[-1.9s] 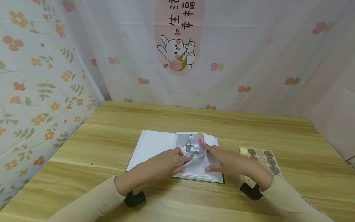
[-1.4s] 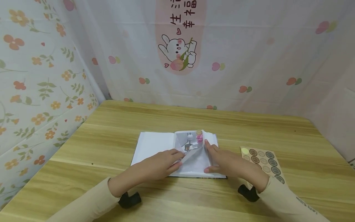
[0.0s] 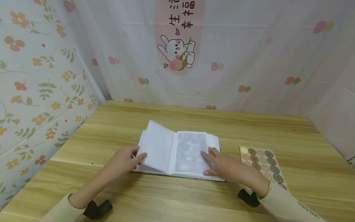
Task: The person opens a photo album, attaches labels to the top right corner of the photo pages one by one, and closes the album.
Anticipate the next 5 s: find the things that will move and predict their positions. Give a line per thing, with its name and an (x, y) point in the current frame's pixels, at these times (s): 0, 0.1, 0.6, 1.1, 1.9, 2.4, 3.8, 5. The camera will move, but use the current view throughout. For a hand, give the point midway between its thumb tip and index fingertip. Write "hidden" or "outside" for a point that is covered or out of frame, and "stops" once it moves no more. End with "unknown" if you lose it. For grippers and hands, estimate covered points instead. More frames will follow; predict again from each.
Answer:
left hand: (144, 159) (141, 160) (138, 165) (138, 166) (165, 162) (190, 173) stops

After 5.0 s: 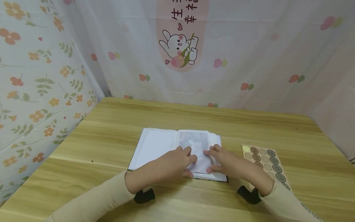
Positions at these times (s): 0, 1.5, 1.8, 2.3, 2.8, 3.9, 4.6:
left hand: (194, 170) (191, 168) (189, 165) (183, 162) (174, 161) (159, 159) (137, 162)
right hand: (207, 163) (209, 154) (213, 153) (210, 158) (210, 162) stops

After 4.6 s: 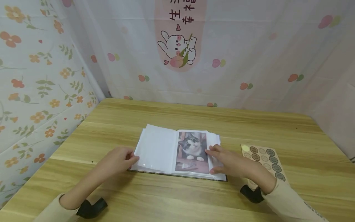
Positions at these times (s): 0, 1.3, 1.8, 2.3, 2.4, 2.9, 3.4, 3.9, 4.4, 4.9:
left hand: (136, 162) (136, 161) (176, 160) (187, 166) (188, 166) (187, 167) (189, 167) stops
right hand: (210, 162) (209, 162) (208, 162) (209, 162) (209, 162) (209, 163) (225, 151) (244, 142) (255, 146) (255, 151)

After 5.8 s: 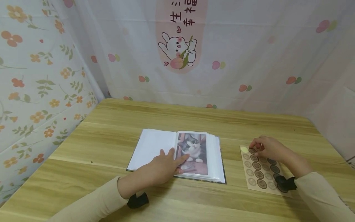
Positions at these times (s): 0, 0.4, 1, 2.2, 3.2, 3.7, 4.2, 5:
sheet of round stickers: (264, 170) (264, 170) (264, 170) (269, 175) (268, 175) (264, 172) (262, 167) (261, 168)

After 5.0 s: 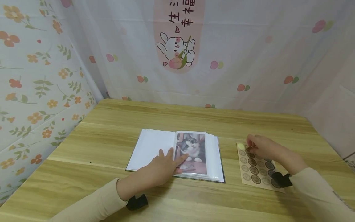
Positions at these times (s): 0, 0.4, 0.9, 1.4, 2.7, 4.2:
round brown sticker: (248, 149) (242, 145) (223, 134) (206, 133) (202, 135) (201, 135)
right hand: (251, 150) (246, 144) (227, 132) (210, 131) (205, 133) (204, 136)

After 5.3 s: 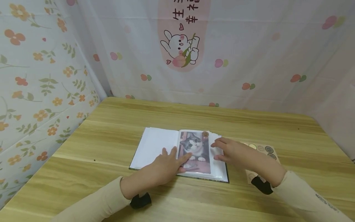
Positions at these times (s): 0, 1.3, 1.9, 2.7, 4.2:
left hand: (191, 162) (195, 168) (197, 171) (198, 171) (198, 164)
right hand: (217, 153) (209, 166) (210, 167) (209, 165) (211, 160)

